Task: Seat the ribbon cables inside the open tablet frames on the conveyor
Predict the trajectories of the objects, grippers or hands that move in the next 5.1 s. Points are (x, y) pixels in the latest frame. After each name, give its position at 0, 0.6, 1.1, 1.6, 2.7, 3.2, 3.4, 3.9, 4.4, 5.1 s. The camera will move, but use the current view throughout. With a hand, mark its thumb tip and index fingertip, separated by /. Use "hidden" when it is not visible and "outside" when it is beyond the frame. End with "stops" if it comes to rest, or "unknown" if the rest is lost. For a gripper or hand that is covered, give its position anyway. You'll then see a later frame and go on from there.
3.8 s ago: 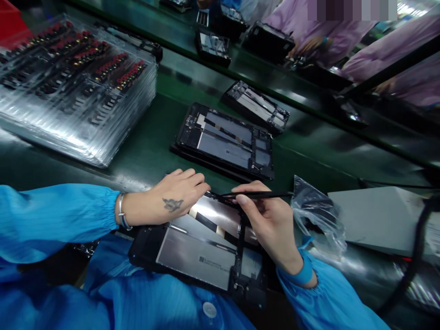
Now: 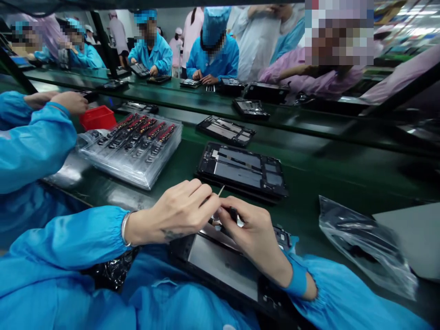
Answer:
black tweezers: (232, 214) (221, 224) (221, 221) (242, 209) (242, 219) (246, 217) (248, 216) (253, 213) (269, 203) (275, 239)
thin black ribbon cable: (219, 196) (198, 213) (199, 209) (212, 199) (211, 219) (211, 217) (210, 216) (210, 215) (236, 189) (239, 221)
left hand: (213, 202)/(206, 206) (102, 239)/(100, 245) (109, 227)/(110, 229) (218, 210)/(211, 222) (201, 200)/(202, 205) (111, 217)/(116, 214) (114, 218)/(119, 216) (190, 219)/(186, 207) (244, 188)/(246, 193) (216, 204)/(223, 200)
right hand: (218, 208)/(211, 212) (204, 226)/(206, 233) (201, 224)/(205, 234) (216, 206)/(209, 201) (219, 213)/(218, 221) unknown

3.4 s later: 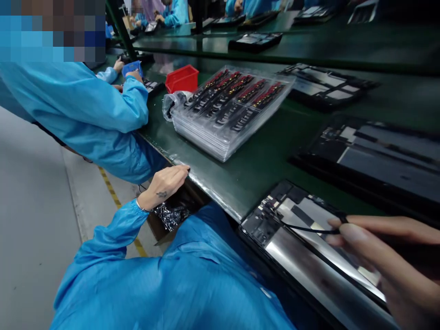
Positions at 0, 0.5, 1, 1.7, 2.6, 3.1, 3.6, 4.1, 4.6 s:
thin black ribbon cable: (356, 216) (352, 213) outside (391, 240) (391, 244) (389, 245) (410, 248) (395, 250) (395, 249)
left hand: (185, 175)/(189, 175) (292, 206)/(287, 189) outside (339, 201)/(352, 200) (336, 231)/(355, 232) (329, 228)/(346, 231) (334, 226)/(372, 233) (327, 222)/(360, 231) (331, 223)/(365, 233)

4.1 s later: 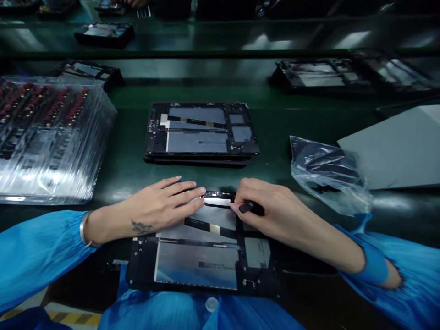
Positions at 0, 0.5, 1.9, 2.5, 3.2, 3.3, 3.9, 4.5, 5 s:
open black tablet frame: (205, 242) (205, 242) (198, 227) (215, 249) hidden (269, 236) (241, 224) (256, 227) (270, 237)
black tweezers: (250, 208) (246, 208) outside (305, 315) (396, 290) (411, 286) (333, 239) (347, 269) (407, 307)
thin black ribbon cable: (214, 205) (214, 205) (211, 194) (217, 168) hidden hidden hidden hidden hidden
left hand: (184, 211)/(200, 203) (184, 212)/(202, 203) (202, 184)/(199, 187) (206, 181)/(212, 165) (196, 230)/(173, 233) (190, 210)/(171, 222) (189, 186)/(174, 206) (190, 183)/(182, 202) (195, 194)/(182, 207)
right hand: (240, 204)/(239, 212) (240, 204)/(242, 211) outside/(179, 295) (257, 295)/(240, 307) unknown

